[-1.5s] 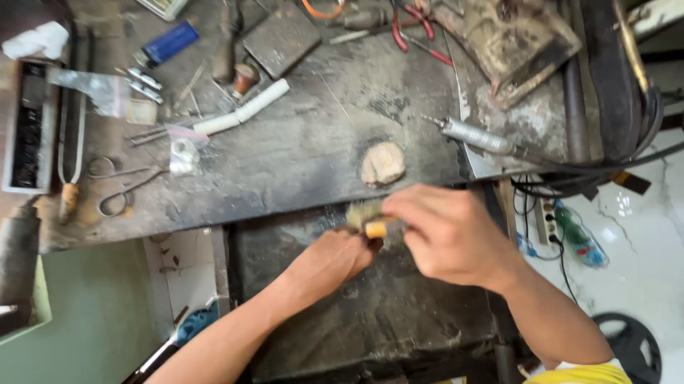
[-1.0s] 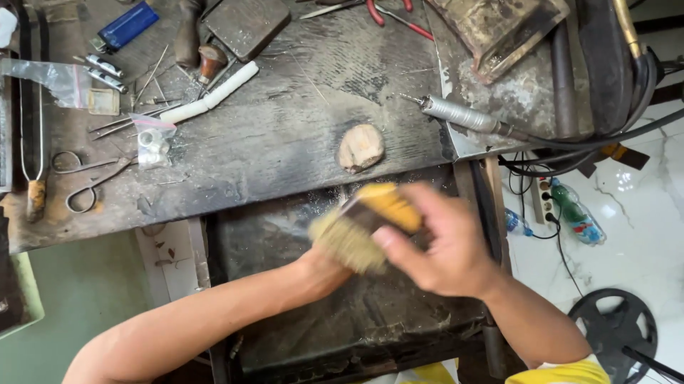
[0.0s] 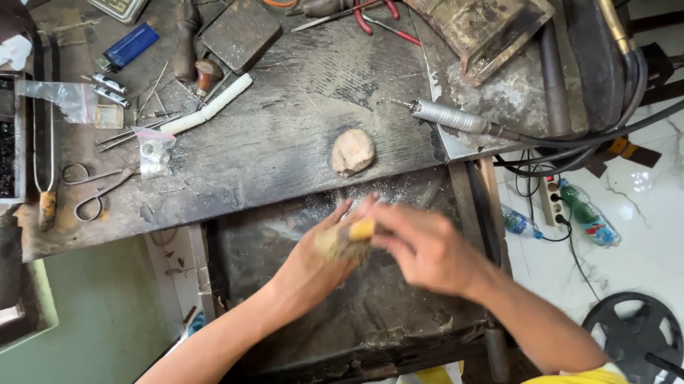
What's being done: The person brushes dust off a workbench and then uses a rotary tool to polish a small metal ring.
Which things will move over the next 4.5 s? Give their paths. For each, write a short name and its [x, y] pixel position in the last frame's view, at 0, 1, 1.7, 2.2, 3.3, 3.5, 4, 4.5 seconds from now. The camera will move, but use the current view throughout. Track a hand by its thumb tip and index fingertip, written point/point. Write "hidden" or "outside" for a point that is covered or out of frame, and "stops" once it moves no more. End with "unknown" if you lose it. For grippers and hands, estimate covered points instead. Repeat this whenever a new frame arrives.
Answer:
yellow-handled paintbrush: [351, 236] [373, 233] [389, 201] [390, 204] [390, 185] [383, 182] [356, 214] [350, 223]
small silver ring: hidden hidden [349, 218] [335, 211] [325, 185] [317, 163] [323, 157] [323, 157]
left hand: [350, 241]/[380, 221] [321, 220]/[327, 235] [350, 228]/[350, 225] [340, 217]/[338, 201] [334, 189]/[306, 151] [324, 170]/[308, 149] [309, 104]/[311, 83] [298, 95]/[284, 74]
right hand: [375, 231]/[361, 211] [387, 240]/[390, 220] [395, 214]/[402, 197] [393, 220]/[402, 217] [386, 191]/[390, 175] [389, 198]/[397, 189] [369, 228]/[374, 214] [360, 239]/[366, 221]

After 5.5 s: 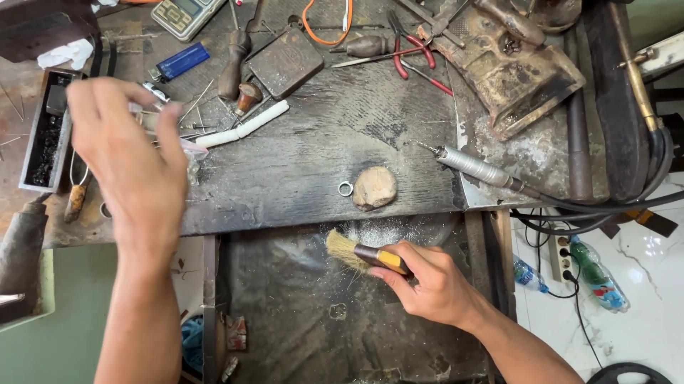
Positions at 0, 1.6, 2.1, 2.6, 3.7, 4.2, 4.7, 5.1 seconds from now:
yellow-handled paintbrush: [364, 253] [384, 123] stops
small silver ring: [345, 189] [344, 175] [346, 168] [345, 163] stops
left hand: [167, 94]/[144, 97] [341, 180]/[345, 169] [342, 173]/[341, 164] [342, 168]/[341, 157] [343, 168]/[344, 156] [343, 167]/[344, 155] [343, 169]/[343, 159] [342, 174]/[344, 148]
right hand: [373, 274]/[383, 258] [426, 3]/[418, 11] unknown

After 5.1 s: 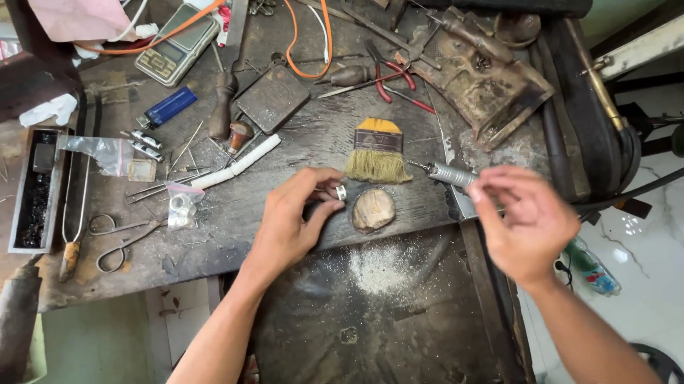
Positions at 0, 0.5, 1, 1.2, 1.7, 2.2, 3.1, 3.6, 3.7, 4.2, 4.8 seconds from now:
right hand: [471, 184]/[481, 176] [391, 203]/[394, 196] [412, 202]/[401, 193] [410, 210]/[395, 200] [383, 263]/[381, 272] [366, 282]/[375, 284] [363, 278]/[359, 282] [369, 265]/[352, 271] [368, 265]/[354, 268] [364, 261]/[357, 266] [366, 256]/[359, 260]

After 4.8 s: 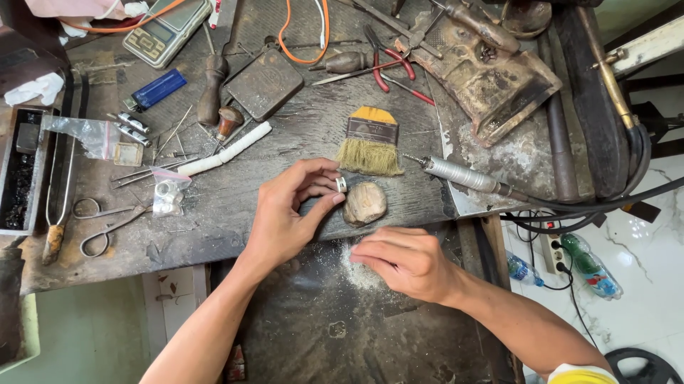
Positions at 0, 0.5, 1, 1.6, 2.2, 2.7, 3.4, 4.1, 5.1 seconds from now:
small silver ring: [341, 185] [341, 183] [342, 185] [343, 186] [344, 185] [344, 185] [344, 185] hidden [368, 182]
silver rotary tool handpiece: [461, 175] [461, 175] [464, 178] [515, 249] [524, 265] [448, 214] [451, 220] [465, 192] [468, 191]
white wax stick: [227, 154] [227, 154] [227, 154] [227, 154] [245, 142] [356, 188] [367, 198] [254, 135] [254, 135]
left hand: [339, 196]/[335, 166] [340, 196]/[338, 172] [342, 195]/[339, 171] [333, 190]/[321, 191] [237, 153]/[236, 122] [347, 208]/[353, 182] [360, 219]/[365, 194] [327, 202]/[352, 177] [361, 186]/[371, 170]
right hand: [355, 252]/[347, 255] [462, 184]/[485, 148] [460, 194]/[465, 176] [517, 249]/[533, 244] [511, 272]/[544, 250] [428, 216]/[469, 207] [433, 221]/[471, 213] [453, 193]/[482, 181] [456, 189]/[496, 175]

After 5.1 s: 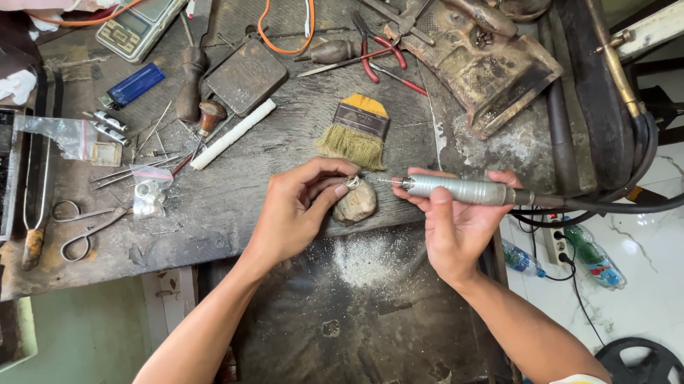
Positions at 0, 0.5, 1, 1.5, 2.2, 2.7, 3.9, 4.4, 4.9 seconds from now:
silver rotary tool handpiece: [457, 190] [444, 190] [456, 196] [436, 205] [440, 205] [438, 199] [442, 197] [444, 193] [439, 192]
left hand: [345, 186]/[355, 169] [349, 183]/[354, 178] [352, 187]/[356, 173] [349, 185]/[355, 172] [349, 183]/[355, 165] [348, 182]/[360, 169] [351, 184]/[358, 179] [356, 186]/[351, 189] [358, 182]/[343, 185]
right hand: [444, 187]/[487, 172] [427, 193]/[468, 164] [438, 202]/[470, 183] [414, 208]/[455, 198] [423, 206]/[462, 185] [422, 210]/[431, 181] [412, 198]/[442, 183] [413, 193]/[442, 177] [409, 192]/[435, 173]

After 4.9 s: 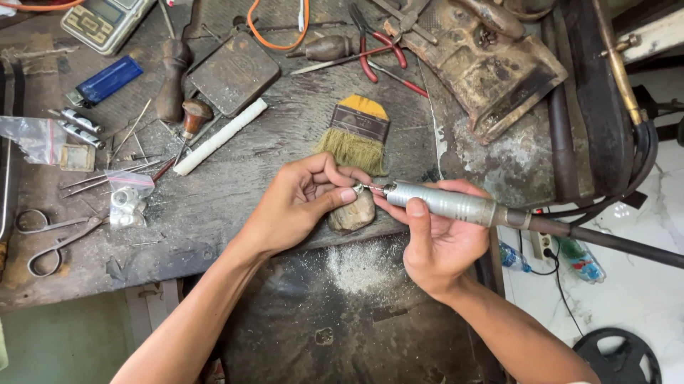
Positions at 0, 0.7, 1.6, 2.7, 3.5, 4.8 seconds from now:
right hand: [410, 202]/[437, 182] [410, 200]/[437, 185] [406, 203]/[437, 188] [392, 201]/[421, 187] [403, 206]/[434, 193] [393, 199]/[422, 186]

